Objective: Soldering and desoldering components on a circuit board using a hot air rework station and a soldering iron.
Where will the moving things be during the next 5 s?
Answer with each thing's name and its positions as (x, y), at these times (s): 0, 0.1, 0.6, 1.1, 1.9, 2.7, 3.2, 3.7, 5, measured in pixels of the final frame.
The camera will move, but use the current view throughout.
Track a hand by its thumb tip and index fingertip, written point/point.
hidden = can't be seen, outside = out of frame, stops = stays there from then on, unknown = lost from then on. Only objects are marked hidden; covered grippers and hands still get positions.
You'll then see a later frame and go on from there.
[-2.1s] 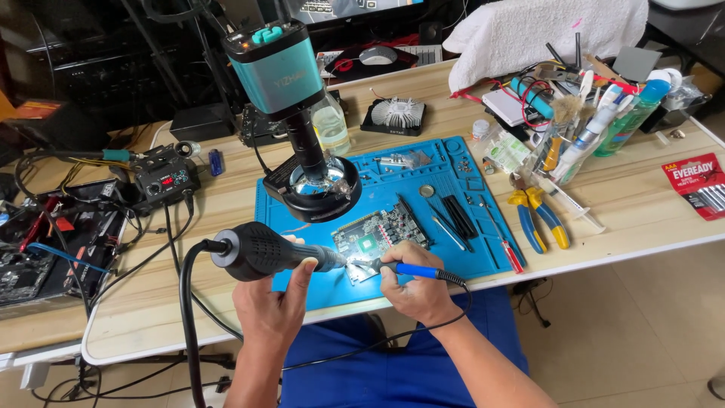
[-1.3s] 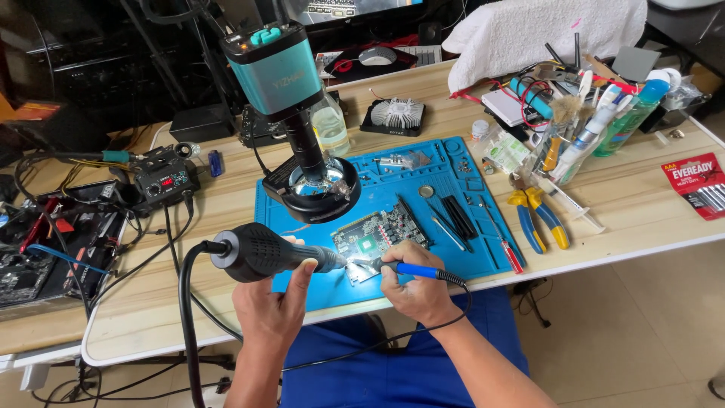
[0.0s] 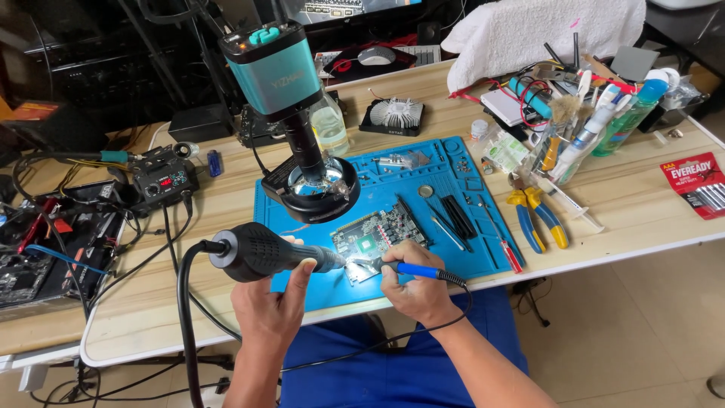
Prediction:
black hot air gun: (270, 253) (270, 252) (269, 254) (268, 254) (210, 286) (223, 283) (243, 279) (250, 274) (259, 267)
blue-handled soldering iron: (406, 269) (406, 268) (405, 269) (404, 269) outside outside (432, 260) (409, 252) (404, 260)
left hand: (308, 268)/(297, 252) (308, 268)/(297, 252) (307, 268)/(296, 252) (308, 270)/(299, 253) (284, 278)/(273, 267) (285, 275)/(278, 262) (295, 277)/(284, 257) (299, 274)/(289, 255) (302, 270)/(293, 254)
right hand: (387, 267)/(387, 263) (387, 267)/(387, 263) (387, 267)/(387, 263) (387, 267)/(386, 263) outside/(590, 403) (583, 397)/(596, 394) (422, 262)/(419, 250) (397, 252)/(396, 247) (393, 260)/(393, 258)

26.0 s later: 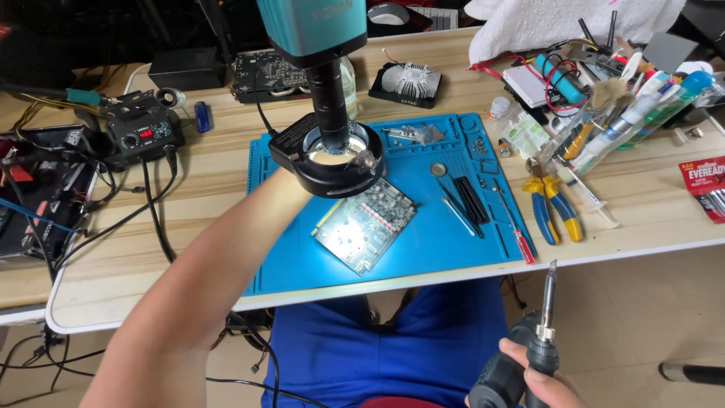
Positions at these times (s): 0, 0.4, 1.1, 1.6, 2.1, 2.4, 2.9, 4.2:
black hot air gun: (507, 368) (506, 367) (516, 371) (507, 367) (500, 359) (498, 357) (500, 358) (506, 368)
blue-handled soldering iron: (543, 354) (544, 351) (556, 356) (543, 350) (529, 341) (526, 340) (529, 339) (542, 350)
graphics card circuit board: (365, 224) (364, 217) (348, 255) (336, 250) (339, 248) (338, 241) (337, 231) (328, 233)
left hand: (364, 152)/(388, 156) (336, 185)/(326, 178) (296, 278)/(285, 293) (292, 264)/(287, 285) (294, 264)/(295, 276) (296, 256)/(297, 269) (294, 246)/(297, 259) (285, 250)/(287, 261)
right hand: (538, 369)/(506, 342) (537, 360)/(502, 337) outside/(534, 371) outside/(519, 350) (486, 394)/(510, 340) (482, 392)/(503, 342) (482, 398)/(506, 341) (489, 403)/(521, 348)

